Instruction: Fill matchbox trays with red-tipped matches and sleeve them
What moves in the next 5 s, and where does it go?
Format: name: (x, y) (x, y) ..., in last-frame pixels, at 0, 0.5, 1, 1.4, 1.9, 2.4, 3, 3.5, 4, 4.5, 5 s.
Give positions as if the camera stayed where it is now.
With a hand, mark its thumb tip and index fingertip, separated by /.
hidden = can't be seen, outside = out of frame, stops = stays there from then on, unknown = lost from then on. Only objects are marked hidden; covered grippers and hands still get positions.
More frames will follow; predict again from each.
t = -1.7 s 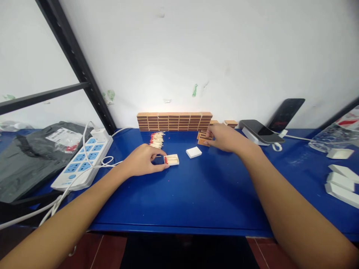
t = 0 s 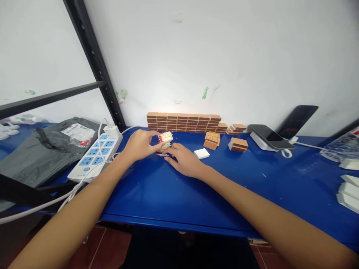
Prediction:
white matchbox tray: (165, 137) (167, 140) (174, 151) (175, 151) (175, 151) (176, 152) (176, 153) (173, 148) (167, 140) (168, 142) (169, 144)
bunch of red-tipped matches: (163, 155) (166, 160) (174, 150) (175, 150) (175, 150) (176, 152) hidden hidden hidden hidden hidden
bunch of red-tipped matches: hidden hidden hidden hidden hidden hidden hidden hidden (163, 158) (165, 161) (172, 151)
left hand: (163, 143)/(161, 138) (164, 145)/(162, 139) (171, 155)/(168, 150) (172, 156)/(170, 151) (173, 156)/(170, 151) (174, 157)/(170, 153) (174, 158)/(172, 154) (171, 154)/(168, 150) (165, 145)/(162, 141) (166, 147)/(163, 142) (166, 149)/(164, 142)
right hand: (166, 158)/(162, 156) (170, 158)/(171, 160) (177, 149)/(178, 150) (177, 149)/(178, 151) (180, 150)/(180, 152) (178, 151)/(178, 153) (181, 150)/(179, 151) (182, 146)/(177, 146) (167, 158)/(167, 160) (169, 158)/(170, 161) (177, 148)/(178, 151)

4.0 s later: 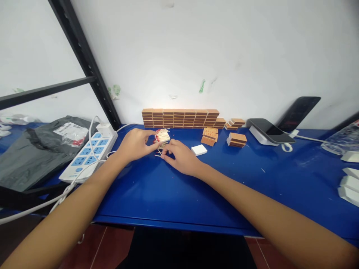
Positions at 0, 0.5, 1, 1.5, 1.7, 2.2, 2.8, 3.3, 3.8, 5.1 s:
white matchbox tray: (163, 137) (163, 139) (165, 141) (171, 148) (170, 146) (169, 146) (172, 143) (172, 143) (170, 144) hidden
orange matchbox sleeve: (210, 132) (210, 132) (210, 132) (210, 132) (210, 133) (209, 133) (188, 141) (185, 139) (180, 142) (251, 127)
bunch of red-tipped matches: (159, 155) (161, 158) (168, 148) hidden hidden hidden hidden hidden hidden hidden
left hand: (160, 142)/(157, 138) (161, 144)/(158, 139) (162, 146)/(160, 139) (168, 153)/(166, 147) (167, 151)/(164, 146) (166, 151)/(163, 145) (169, 149)/(165, 147) (168, 149)/(167, 143) (172, 153)/(169, 143) (170, 151)/(167, 147)
right hand: (163, 156)/(164, 157) (165, 155)/(167, 158) (174, 145)/(174, 148) (177, 140)/(177, 143) (197, 130)/(198, 132) (210, 141)/(216, 143) (188, 133)/(189, 139) (183, 132)/(186, 138) (177, 133)/(181, 141) (255, 133)/(255, 129)

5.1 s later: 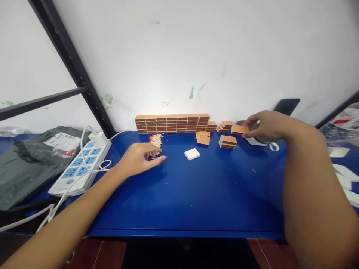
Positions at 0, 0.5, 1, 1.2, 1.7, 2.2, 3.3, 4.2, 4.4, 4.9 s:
orange matchbox sleeve: (240, 130) (240, 147) stops
white matchbox tray: (192, 154) (192, 154) (192, 154) (192, 154) (192, 154) (192, 154) (193, 154) (153, 138) (152, 138) (153, 141)
closed orange matchbox: (228, 140) (228, 140) (228, 140) (228, 140) (226, 138) (237, 133) hidden (239, 144) stops
bunch of red-tipped matches: hidden hidden hidden hidden hidden hidden hidden hidden (156, 157) (163, 161)
left hand: (164, 158)/(161, 153) (162, 157)/(160, 154) (162, 157)/(160, 154) (162, 157)/(160, 154) (163, 158)/(160, 155) (162, 158)/(160, 155) (160, 154)/(159, 150) (155, 146)/(147, 142) (154, 144)/(146, 141) (156, 148)/(147, 146)
right hand: (244, 135)/(245, 132) (242, 151)/(237, 143) (237, 152)/(235, 144) (236, 153)/(232, 145) (225, 148)/(224, 136) (232, 142)/(233, 135) (196, 158)/(190, 148) (160, 157)/(164, 154) (154, 158)/(160, 157) (169, 161)/(172, 163)

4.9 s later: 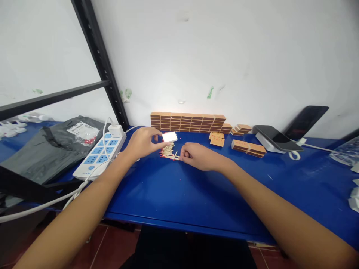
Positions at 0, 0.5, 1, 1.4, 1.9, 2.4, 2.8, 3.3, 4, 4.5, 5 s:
white matchbox tray: (169, 137) (180, 150) (179, 151) (179, 151) (181, 153) (184, 157) (180, 151) (175, 146) (173, 142) (172, 145) (179, 150)
bunch of red-tipped matches: (176, 158) (196, 154) (194, 159) (195, 160) (193, 157) (183, 159) hidden hidden hidden hidden hidden
bunch of red-tipped matches: hidden hidden hidden hidden hidden hidden hidden (173, 160) (170, 160) (173, 158) (178, 150)
left hand: (171, 144)/(161, 141) (178, 158)/(169, 152) (177, 158)/(171, 151) (177, 158)/(170, 152) (179, 159)/(170, 154) (184, 165)/(175, 158) (179, 158)/(171, 151) (173, 152)/(165, 146) (171, 148)/(163, 143) (169, 150)/(162, 144) (179, 159)/(169, 150)
right hand: (182, 158)/(185, 161) (200, 156)/(203, 158) (200, 157)/(199, 159) (198, 162)/(197, 160) (198, 157)/(199, 161) (187, 159)/(188, 162) (190, 151)/(190, 154) (180, 161)/(181, 163) (173, 160)/(174, 159) (178, 156)/(179, 158) (183, 149)/(182, 150)

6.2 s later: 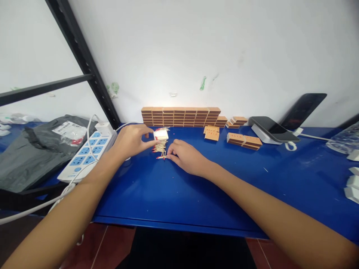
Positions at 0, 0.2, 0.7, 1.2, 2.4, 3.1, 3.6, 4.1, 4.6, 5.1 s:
white matchbox tray: (161, 135) (162, 137) (164, 140) (164, 140) (164, 140) (164, 140) (165, 140) (166, 142) (173, 150) (168, 143)
bunch of red-tipped matches: (162, 157) (170, 157) (175, 158) (171, 160) (174, 159) (170, 163) (169, 164) (171, 155) (173, 149) hidden
left hand: (160, 140)/(152, 137) (161, 143)/(154, 138) (163, 146)/(156, 138) (162, 146)/(156, 140) (163, 146)/(156, 140) (163, 146)/(155, 141) (163, 146)/(156, 140) (165, 149)/(159, 141) (173, 159)/(164, 150) (167, 149)/(159, 142)
right hand: (168, 155)/(169, 157) (177, 155)/(177, 158) (186, 152)/(185, 157) (174, 153)/(181, 157) (173, 151)/(175, 152) (173, 163)/(173, 162) (173, 163)/(174, 164) (176, 153)/(176, 155) (177, 148)/(177, 150) (185, 153)/(186, 153)

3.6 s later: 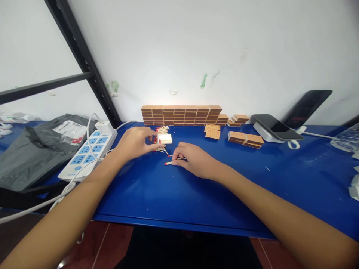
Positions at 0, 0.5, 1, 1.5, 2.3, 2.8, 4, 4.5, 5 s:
white matchbox tray: (165, 139) (167, 141) (174, 148) (168, 141) (168, 141) (167, 141) (168, 142) (174, 150) (160, 134)
bunch of red-tipped matches: (169, 163) (171, 154) (174, 148) hidden hidden hidden hidden hidden hidden
pair of red-tipped matches: hidden (179, 158) (179, 158) (179, 158) (176, 160) (177, 162) (175, 159) (175, 148) hidden
left hand: (163, 145)/(156, 139) (166, 147)/(159, 139) (173, 157)/(165, 149) (167, 148)/(159, 141) (165, 147)/(160, 140) (166, 148)/(159, 141) (166, 147)/(159, 142) (174, 157)/(166, 150) (160, 140)/(154, 135)
right hand: (174, 161)/(175, 162) (176, 152)/(177, 154) (178, 147)/(178, 148) (185, 152)/(186, 152) (179, 159)/(181, 161) (180, 158)/(182, 161) (179, 158)/(181, 159) (178, 147)/(178, 150) (176, 145)/(175, 149)

